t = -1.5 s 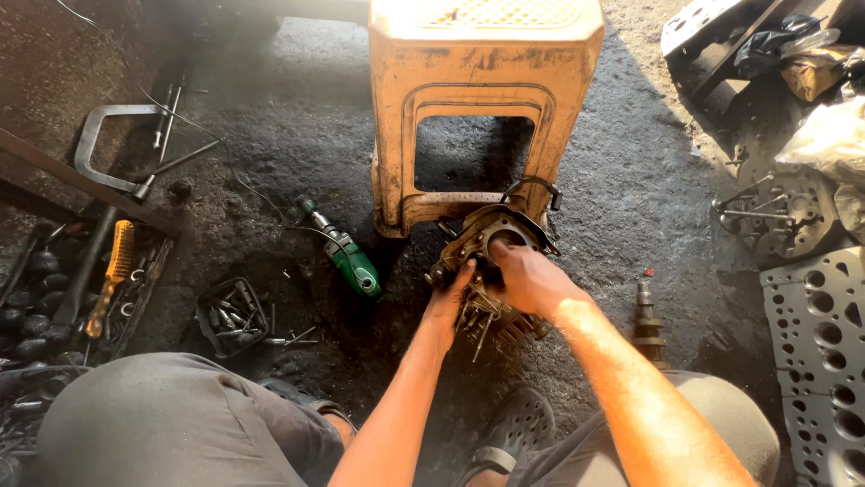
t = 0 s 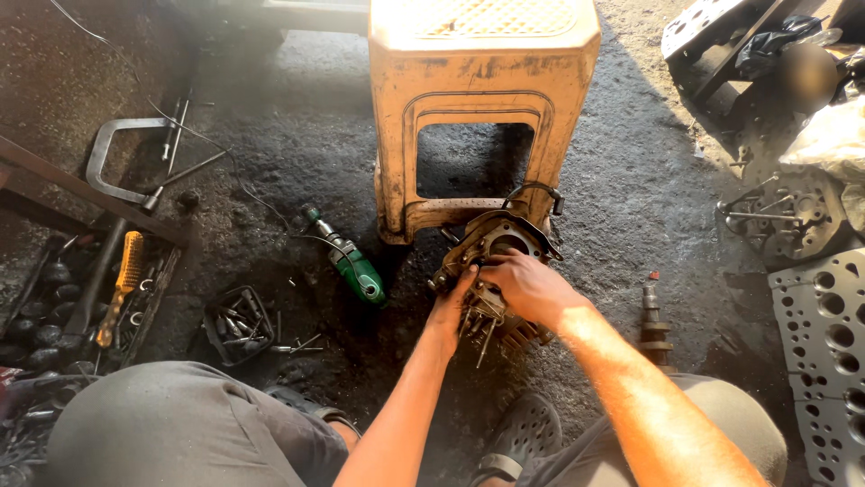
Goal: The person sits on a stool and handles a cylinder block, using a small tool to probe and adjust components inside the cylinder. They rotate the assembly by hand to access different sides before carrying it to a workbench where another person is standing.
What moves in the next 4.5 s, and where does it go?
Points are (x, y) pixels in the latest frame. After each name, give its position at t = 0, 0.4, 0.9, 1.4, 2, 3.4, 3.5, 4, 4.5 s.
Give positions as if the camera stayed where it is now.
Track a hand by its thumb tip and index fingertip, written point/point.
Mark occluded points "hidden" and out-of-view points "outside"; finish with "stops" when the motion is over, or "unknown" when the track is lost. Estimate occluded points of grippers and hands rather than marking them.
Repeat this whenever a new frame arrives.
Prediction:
right hand: (506, 289)/(475, 270) (492, 290)/(509, 273) (491, 292)/(502, 261) (502, 288)/(487, 260) (494, 290)/(520, 273) (486, 283)/(493, 266) (485, 279)/(494, 269) (484, 277)/(491, 280) (484, 276)/(492, 285)

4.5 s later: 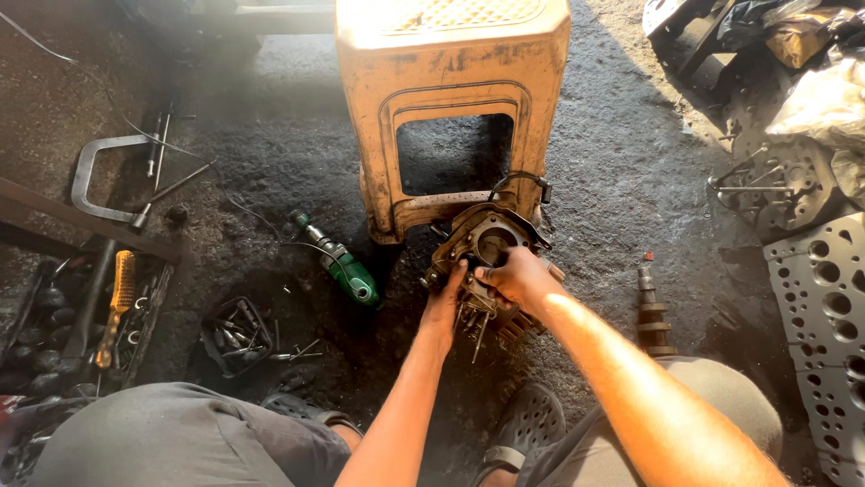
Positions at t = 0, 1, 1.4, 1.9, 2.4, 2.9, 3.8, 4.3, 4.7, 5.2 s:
small engine cylinder block with finned flywheel: (488, 271) (488, 269) (486, 271) (486, 272) (491, 272) (502, 281) stops
left hand: (465, 265)/(449, 276) (465, 263)/(451, 272) (464, 265)/(452, 270) (464, 265)/(451, 270) (465, 306)/(471, 317) (500, 298)/(496, 308) (547, 209)/(525, 195) (537, 205)/(525, 199) (541, 202)/(518, 198) (535, 201)/(523, 191)
right hand: (472, 271)/(481, 279) (482, 279)/(485, 266) (479, 279)/(499, 274) (473, 271)/(489, 280) (475, 319)/(464, 328) (519, 290)/(519, 301) (525, 231)/(532, 255) (526, 230)/(538, 255) (532, 233)/(542, 253) (536, 234)/(537, 248)

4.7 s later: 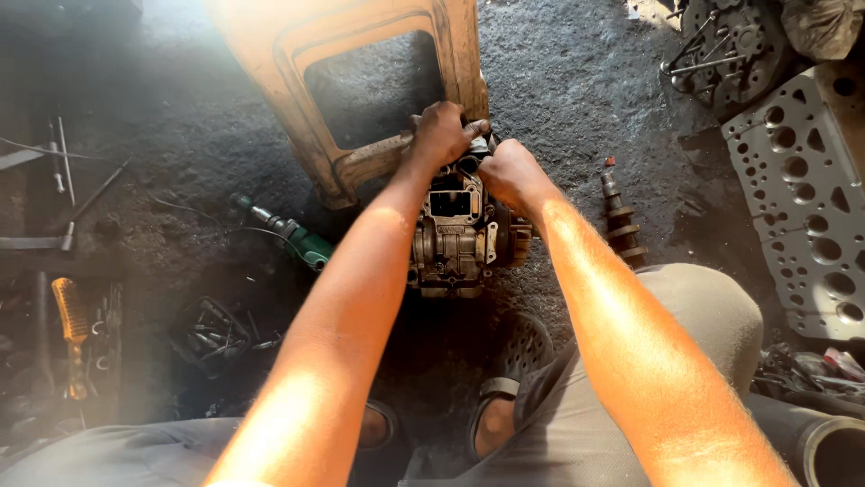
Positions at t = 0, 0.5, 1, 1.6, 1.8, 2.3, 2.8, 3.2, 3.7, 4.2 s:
left hand: (483, 126)/(459, 127) (477, 127)/(463, 118) (471, 130)/(464, 125) (473, 131)/(461, 130) (467, 131)/(458, 122) (483, 123)/(459, 128) (478, 129)/(457, 128) (473, 126)/(464, 122) (465, 130)/(462, 118) (438, 129)/(426, 136)

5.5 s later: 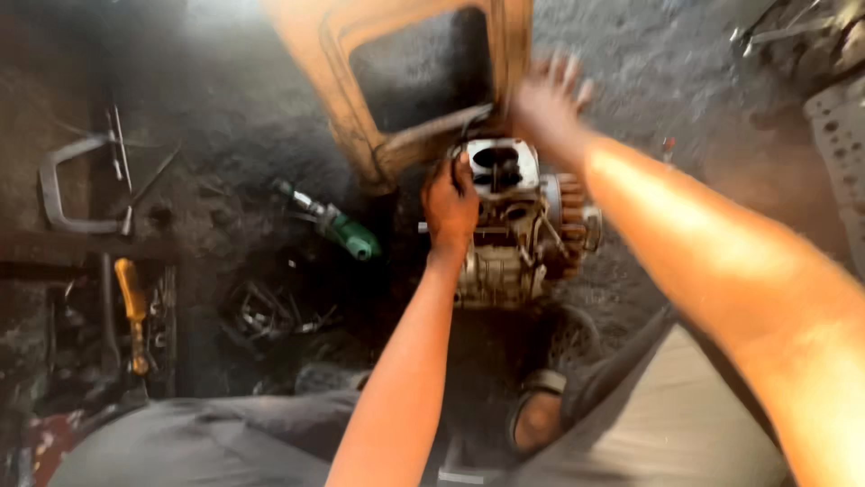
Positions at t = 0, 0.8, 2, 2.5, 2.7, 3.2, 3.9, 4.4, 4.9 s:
left hand: (459, 157)/(458, 154) (462, 153)/(454, 140) (518, 140)/(498, 123) (522, 144)/(500, 110) (519, 145)/(499, 121) (517, 146)/(495, 119) (516, 146)/(493, 127) (518, 146)/(499, 119) (516, 147)/(494, 114)
right hand: (524, 105)/(546, 46) (526, 105)/(538, 62) (517, 154)/(535, 147) (539, 143)/(547, 141) (522, 218)/(531, 203) (478, 253)/(506, 224) (482, 242)/(508, 212) (474, 240)/(511, 205) (471, 241)/(510, 208)

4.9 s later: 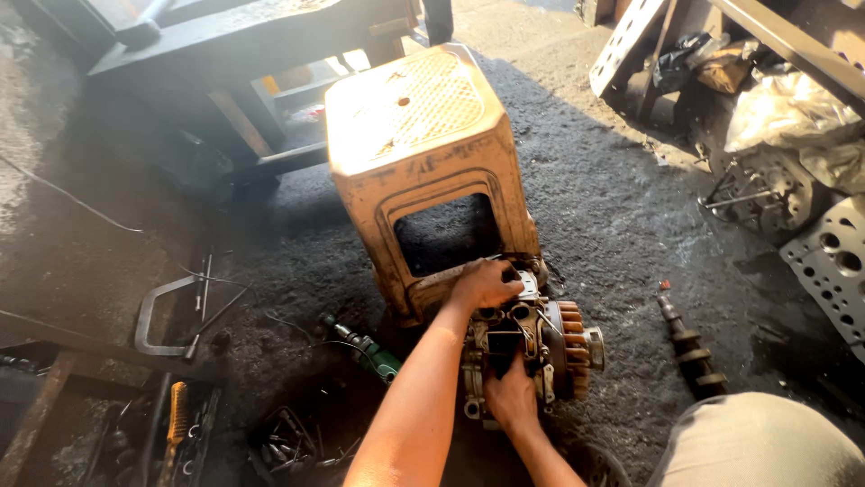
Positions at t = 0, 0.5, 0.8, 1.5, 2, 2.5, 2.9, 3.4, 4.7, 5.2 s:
left hand: (523, 287)/(506, 262) (523, 287)/(509, 265) (522, 285)/(505, 262) (518, 288)/(512, 265) (523, 286)/(506, 266) (522, 286)/(505, 265) (525, 284)/(506, 283) (522, 287)/(509, 268) (520, 285)/(513, 276) (517, 286)/(512, 278)
right hand: (490, 367)/(524, 338) (495, 367)/(501, 350) (497, 354)/(513, 347) (493, 355)/(520, 349) (494, 358)/(513, 344) (493, 364)/(510, 342) (498, 364)/(503, 349) (497, 357)/(498, 354) (492, 360)/(502, 345) (493, 361)/(515, 342)

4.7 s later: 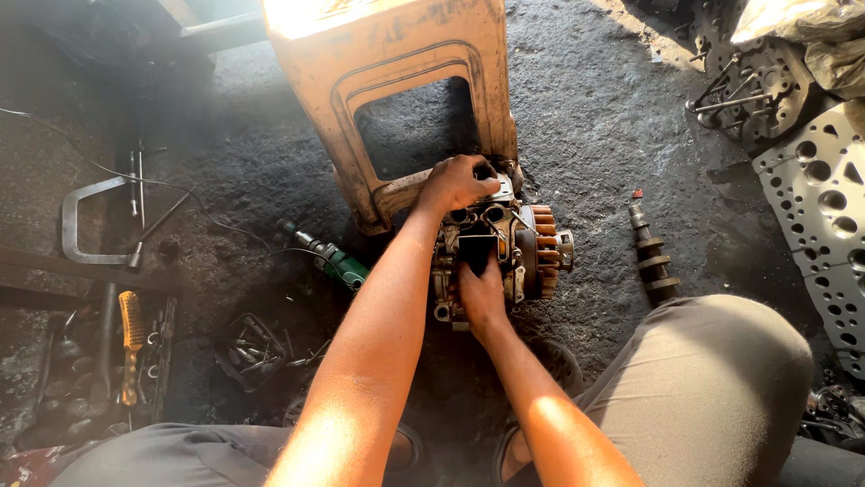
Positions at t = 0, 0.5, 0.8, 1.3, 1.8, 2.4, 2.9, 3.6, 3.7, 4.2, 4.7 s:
left hand: (496, 186)/(490, 177) (494, 187)/(488, 179) (498, 187)/(480, 175) (490, 184)/(472, 168) (478, 193)/(484, 175) (488, 191)/(479, 173) (488, 192)/(473, 157) (487, 194)/(470, 158) (486, 194)/(473, 161) (485, 191)/(464, 151) (488, 191)/(466, 149)
right hand: (463, 264)/(473, 250) (463, 266)/(486, 247) stops

